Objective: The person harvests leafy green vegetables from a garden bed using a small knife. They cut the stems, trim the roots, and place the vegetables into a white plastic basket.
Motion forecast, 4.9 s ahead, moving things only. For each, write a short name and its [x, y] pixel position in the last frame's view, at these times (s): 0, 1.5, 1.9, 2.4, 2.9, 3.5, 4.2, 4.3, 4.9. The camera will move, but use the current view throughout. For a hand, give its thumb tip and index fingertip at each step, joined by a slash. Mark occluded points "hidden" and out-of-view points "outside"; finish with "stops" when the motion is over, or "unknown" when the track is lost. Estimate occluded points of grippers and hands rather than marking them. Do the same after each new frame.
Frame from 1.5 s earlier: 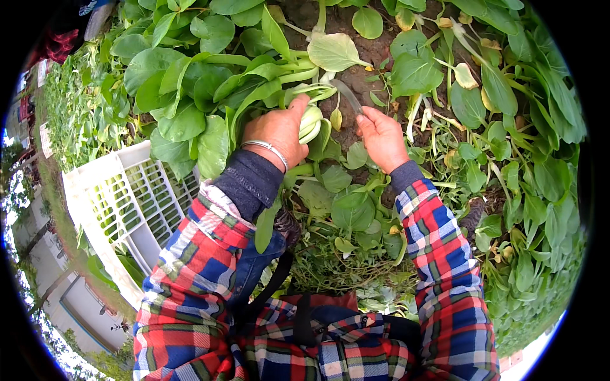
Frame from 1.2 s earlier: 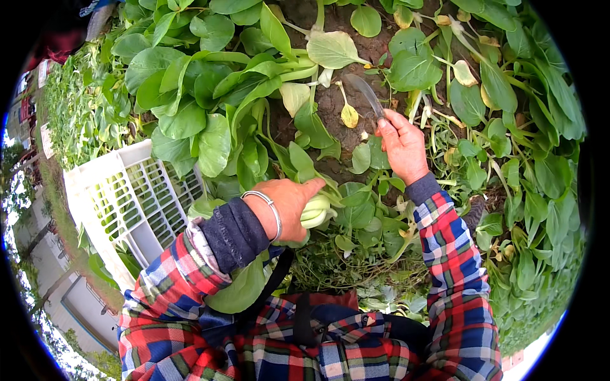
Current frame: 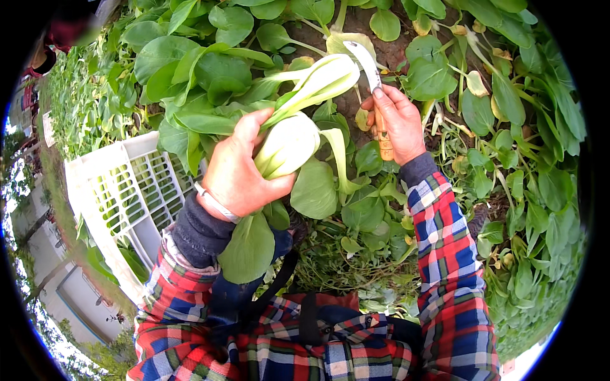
curved knife with wooden handle: [376, 90] hidden outside [177, 376] outside [167, 372] [199, 355] [220, 342] [393, 160]
bunch of bok choy: [276, 167] outside outside outside outside [97, 288] [113, 239] [113, 244] hidden
left hand: [291, 171]/[270, 110] outside [141, 378]/[147, 371] [168, 354]/[196, 360] [209, 379]/[140, 359] [104, 291]/[95, 283] [128, 251]/[116, 244] [132, 252]/[119, 246] [258, 301]/[262, 288]
right hand: [375, 94]/[367, 92] outside outside outside outside [159, 367]/[157, 345] [189, 341]/[195, 319] [206, 335]/[218, 308] [384, 171]/[389, 141]

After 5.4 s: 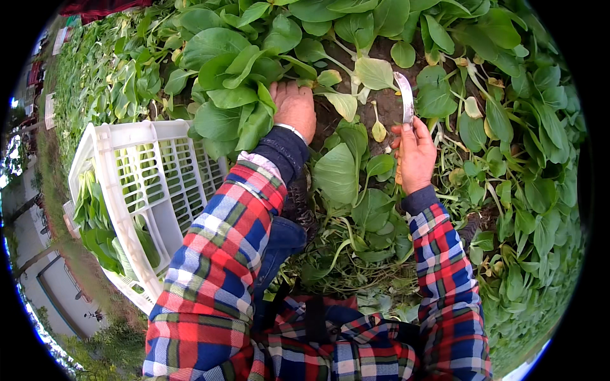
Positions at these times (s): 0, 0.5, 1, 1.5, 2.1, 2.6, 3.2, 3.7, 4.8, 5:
curved knife with wooden handle: [408, 119] [328, 110] [317, 115] [335, 118] [351, 110] [311, 105] [332, 96] [380, 131] [301, 110] [297, 113]
bunch of bok choy: [250, 112] [254, 118] [254, 122] [254, 128] [272, 119] [236, 125] [254, 133] [305, 157] [245, 140] [246, 142]
left hand: [311, 107]/[306, 89] [282, 127]/[276, 109] [280, 130]/[274, 121] [283, 130]/[281, 119] [309, 121]/[299, 100] [264, 117]/[247, 113] [281, 124]/[275, 117] [341, 170]/[341, 139] [265, 155]/[250, 121] [265, 159]/[249, 127]
right hand: [402, 126]/[401, 116] [332, 122]/[333, 111] [321, 123]/[323, 114] [330, 125]/[332, 120] [347, 116]/[345, 116] [310, 112]/[313, 108] [327, 99]/[326, 96] [367, 140]/[370, 129] [303, 118]/[305, 111] [298, 121]/[303, 114]

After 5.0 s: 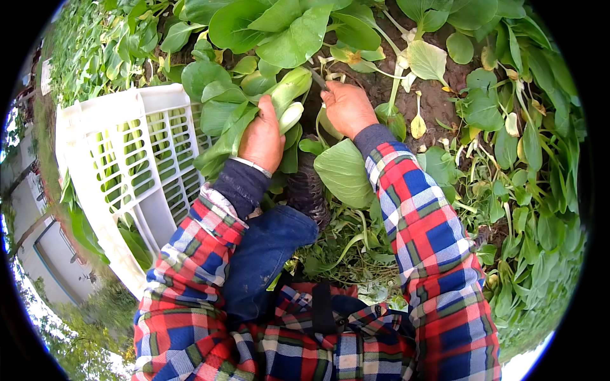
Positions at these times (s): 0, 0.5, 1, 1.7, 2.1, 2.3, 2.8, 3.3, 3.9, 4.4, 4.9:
curved knife with wooden handle: [324, 86] [414, 102] [420, 132] [364, 72] [341, 56] [334, 53] [333, 71] [319, 47] [368, 77] [509, 289] outside
bunch of bok choy: [259, 114] [294, 177] [342, 153] [271, 73] [255, 74] [257, 78] [262, 92] [251, 73] [263, 95] [310, 326] outside
left hand: [280, 136]/[266, 98] [302, 192]/[313, 149] [366, 170]/[366, 137] [301, 65]/[316, 23] [273, 89]/[260, 48] [274, 96]/[263, 55] [279, 115]/[271, 75] [270, 88]/[262, 42] [274, 109]/[258, 84] [302, 368]/[377, 236] outside
right hand: [325, 96]/[330, 88] [400, 121]/[392, 90] [416, 132]/[405, 129] [360, 81]/[362, 73] [338, 64]/[342, 59] [337, 62]/[344, 53] [333, 77]/[335, 72] [317, 52]/[323, 45] [362, 83]/[362, 76] [471, 326]/[498, 254] outside

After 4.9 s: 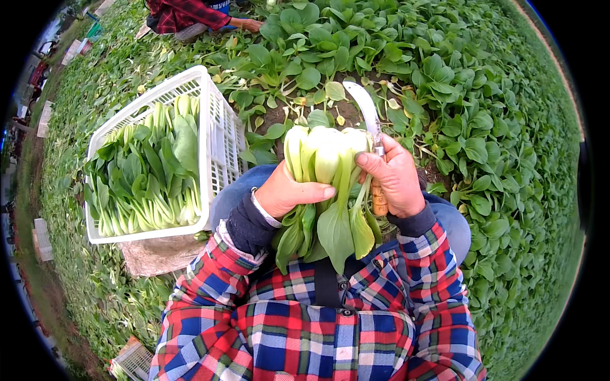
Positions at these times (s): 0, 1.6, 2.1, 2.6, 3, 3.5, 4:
curved knife with wooden handle: [376, 140] [315, 133] [290, 113] [304, 141] [332, 145] [343, 137] [346, 135]
bunch of bok choy: [324, 186] [280, 180] [283, 174] [233, 173] [152, 152] [204, 122] [202, 122]
left hand: [333, 192]/[338, 148] [293, 181]/[247, 129] [301, 183]/[258, 130] [242, 170]/[230, 137] [153, 133]/[145, 122] [213, 109]/[188, 101] [192, 103]/[189, 99]
right hand: [357, 157]/[356, 143] [295, 171]/[314, 112] [277, 178]/[310, 116] [287, 164]/[302, 132] [320, 157]/[322, 142] [332, 151]/[334, 139] [334, 146]/[337, 135]

